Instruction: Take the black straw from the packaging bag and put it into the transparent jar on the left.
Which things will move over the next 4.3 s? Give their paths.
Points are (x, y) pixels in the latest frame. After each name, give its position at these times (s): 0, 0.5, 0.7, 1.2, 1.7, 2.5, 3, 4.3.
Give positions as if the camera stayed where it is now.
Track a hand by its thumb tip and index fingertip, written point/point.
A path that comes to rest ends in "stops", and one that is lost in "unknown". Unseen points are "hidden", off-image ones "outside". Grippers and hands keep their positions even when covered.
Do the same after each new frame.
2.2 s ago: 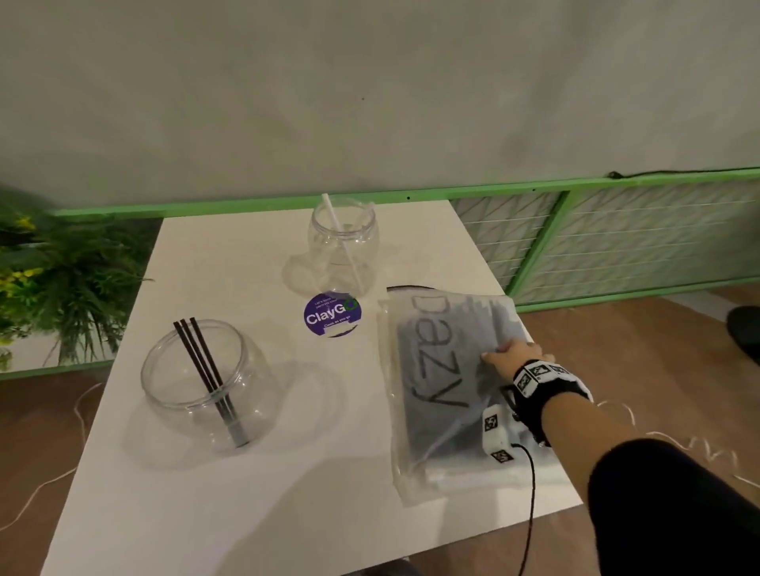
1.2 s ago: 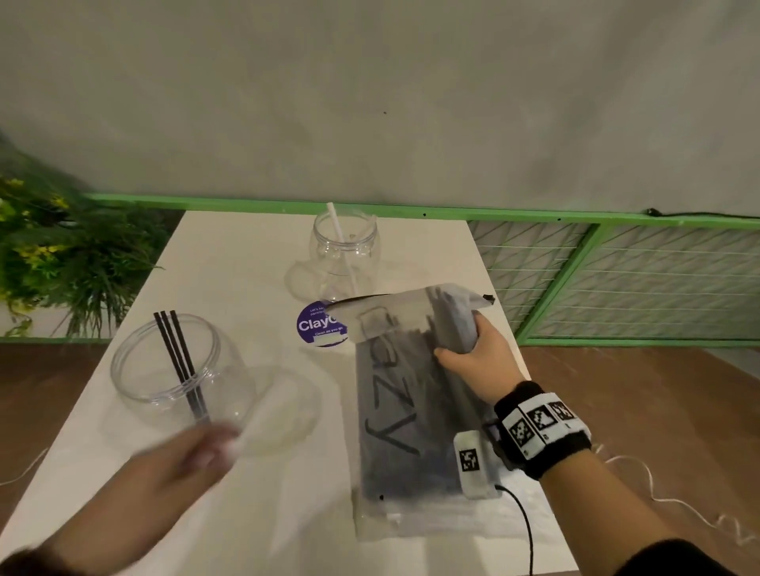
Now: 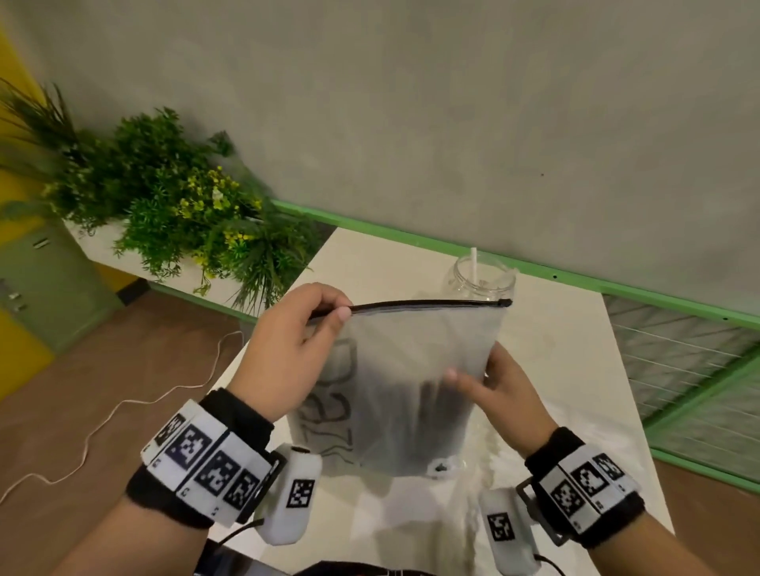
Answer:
frosted zip bag of black straws: (392, 390) (389, 400) (415, 407) (415, 399) (407, 403) (413, 400) (421, 401) (407, 408)
left hand: (344, 311)/(350, 315) (351, 320)/(354, 319) (469, 321)/(465, 303) (354, 314)/(354, 317) (302, 318)/(301, 304) (373, 311)/(367, 310) (381, 300)/(359, 333) (366, 363)/(373, 297)
right hand: (448, 371)/(453, 343) (485, 319)/(482, 316) (480, 323)/(478, 323) (541, 322)/(539, 324) (533, 311)/(534, 318) (529, 322)/(528, 325) (533, 322)/(532, 325) (448, 393)/(434, 383)

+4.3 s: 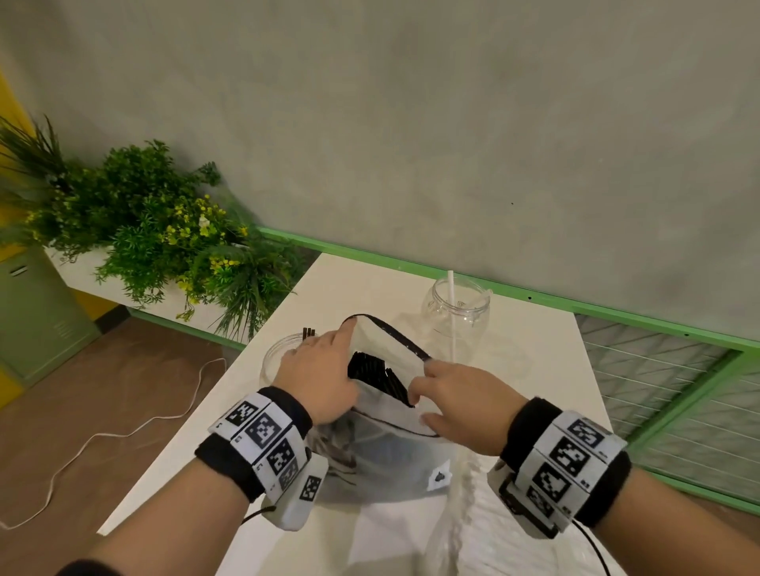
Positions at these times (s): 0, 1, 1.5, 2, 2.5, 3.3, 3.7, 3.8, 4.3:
frosted zip bag of black straws: (386, 422) (389, 434) (388, 453) (369, 445) (355, 437) (358, 447) (357, 451) (356, 454) (368, 459)
left hand: (347, 379)/(354, 316) (370, 393)/(380, 376) (384, 405)/(381, 412) (357, 452)/(348, 368) (334, 402)/(326, 394) (324, 394)/(322, 402) (322, 398)/(320, 418) (328, 401)/(303, 432) (349, 444)/(337, 411)
right hand: (425, 405)/(411, 396) (445, 381)/(421, 385) (437, 444)/(413, 403) (384, 462)/(373, 404) (384, 433)/(379, 400) (416, 432)/(403, 415) (412, 435)/(404, 418) (413, 439)/(402, 425) (397, 461)/(396, 443)

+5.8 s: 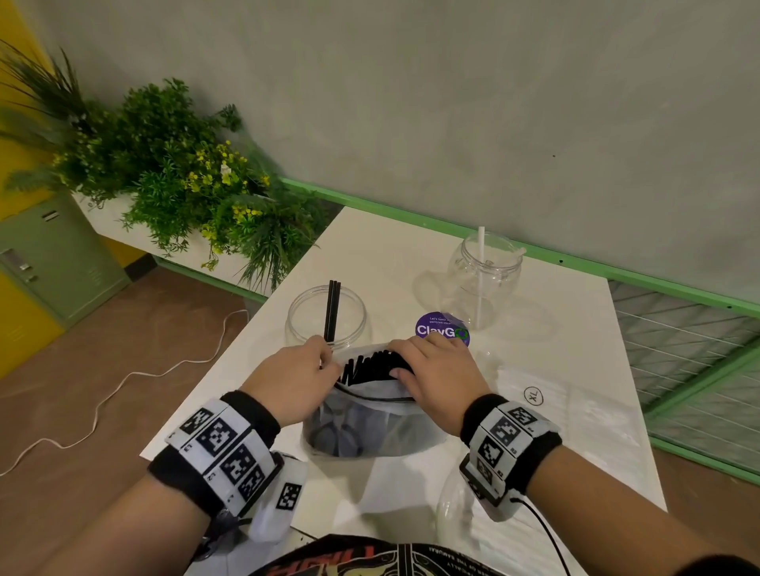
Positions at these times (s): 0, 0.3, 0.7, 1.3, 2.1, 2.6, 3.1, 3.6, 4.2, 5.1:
frosted zip bag of black straws: (370, 406) (366, 399) (373, 410) (380, 406) (373, 404) (376, 401) (385, 397) (383, 396) (395, 399) (406, 392)
left hand: (339, 355)/(329, 365) (326, 354)/(330, 344) (370, 400)/(355, 384) (365, 350)/(364, 362) (371, 377)/(347, 367) (350, 373)/(360, 344) (357, 373)/(364, 338) (347, 386)/(360, 338) (360, 372)/(364, 340) (357, 372)/(366, 354)
right hand: (394, 368)/(392, 355) (393, 366)/(386, 348) (386, 356)/(384, 345) (383, 371)/(387, 344) (382, 395)/(386, 373) (405, 389)/(401, 392) (404, 398)/(406, 377) (390, 398)/(387, 368) (424, 376)/(428, 351) (449, 375)/(448, 354)

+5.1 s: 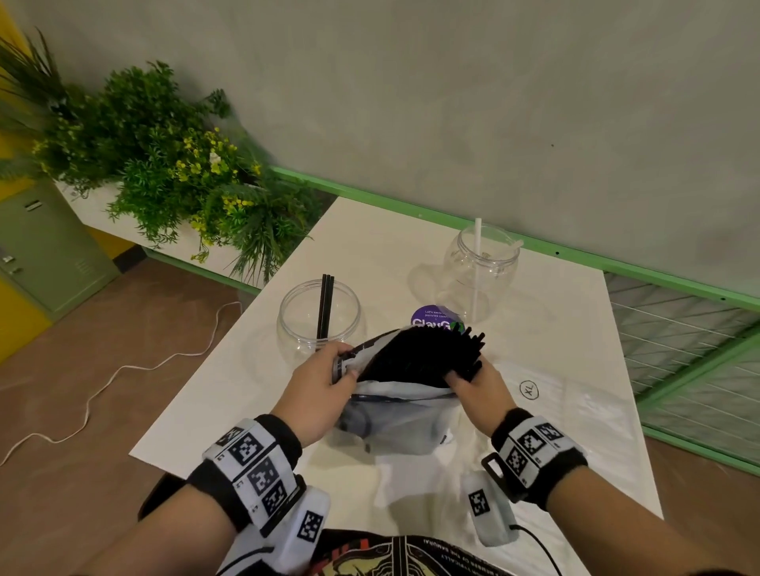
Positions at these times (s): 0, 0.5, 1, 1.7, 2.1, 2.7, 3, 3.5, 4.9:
frosted zip bag of black straws: (401, 390) (386, 382) (391, 378) (386, 374) (384, 376) (392, 386) (394, 386) (395, 383) (376, 381)
left hand: (351, 369)/(360, 351) (354, 368)/(362, 345) (369, 373)/(356, 342) (372, 392)/(368, 372) (370, 404)/(369, 372) (362, 385)/(360, 369) (359, 383)/(360, 369) (351, 380)/(360, 356) (359, 392)/(354, 369)
right hand: (445, 371)/(444, 350) (394, 431)/(387, 374) (399, 425)/(401, 420) (384, 403)/(374, 375) (381, 408)/(376, 382) (445, 356)/(444, 315) (438, 354)/(449, 308) (443, 358)/(443, 315) (384, 378)/(388, 367)

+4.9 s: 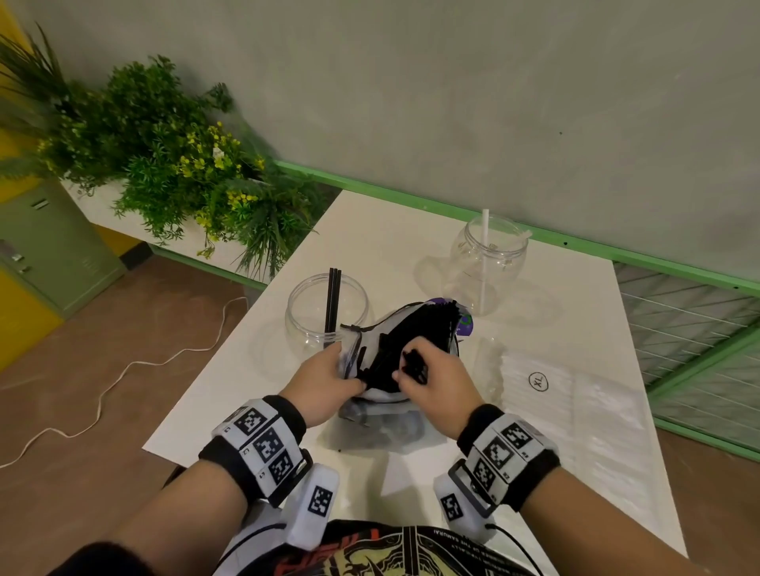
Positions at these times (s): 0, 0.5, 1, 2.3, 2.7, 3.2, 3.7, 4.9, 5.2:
frosted zip bag of black straws: (386, 374) (401, 383) (397, 383) (384, 387) (388, 391) (394, 388) (401, 387) (413, 391) (431, 355)
left hand: (369, 385)/(364, 362) (366, 381)/(358, 370) (357, 384)/(351, 375) (362, 401)/(371, 384) (371, 378)/(376, 384) (369, 366)/(379, 370) (374, 365)/(386, 370) (377, 377)/(386, 373) (399, 376)/(398, 364)
right hand: (393, 371)/(398, 360) (459, 349)/(449, 323) (453, 358)/(451, 320) (382, 407)/(391, 358) (379, 391)/(392, 378) (396, 377)/(408, 375) (421, 364)/(436, 329) (438, 373)/(463, 354) (436, 382)/(459, 340)

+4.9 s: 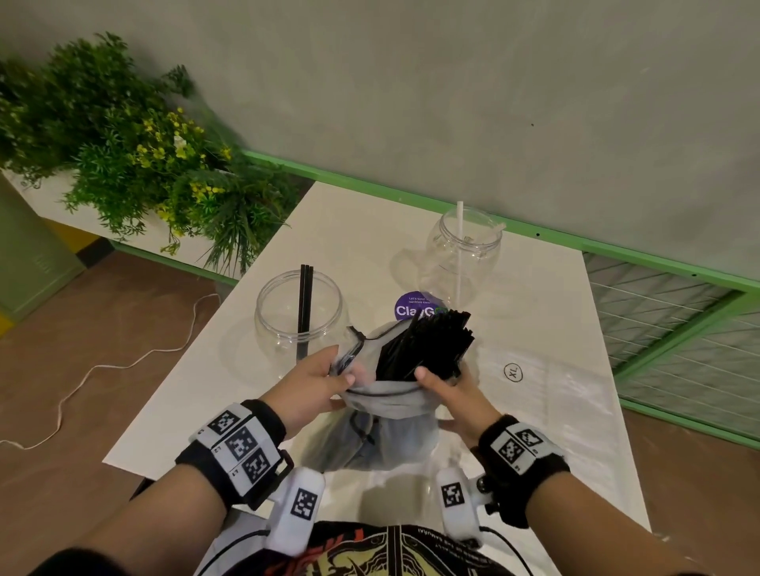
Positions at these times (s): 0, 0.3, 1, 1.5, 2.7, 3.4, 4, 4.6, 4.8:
frosted zip bag of black straws: (389, 390) (407, 353) (410, 357) (425, 356) (426, 366) (430, 374) (259, 409) (208, 364) (206, 363)
left hand: (352, 377)/(361, 373) (374, 376)/(373, 364) (370, 356)/(368, 345) (386, 312)/(391, 310) (420, 439)/(393, 332) (419, 414)/(405, 342) (239, 456)/(241, 417) (191, 383)/(189, 361) (193, 391)/(195, 355)
right hand: (413, 371)/(440, 349) (412, 380)/(435, 336) (443, 369)/(455, 347) (453, 362)/(455, 348) (448, 352)/(447, 344) (421, 424)/(434, 367) (275, 434)/(265, 370) (196, 384)/(229, 327) (199, 376)/(239, 323)

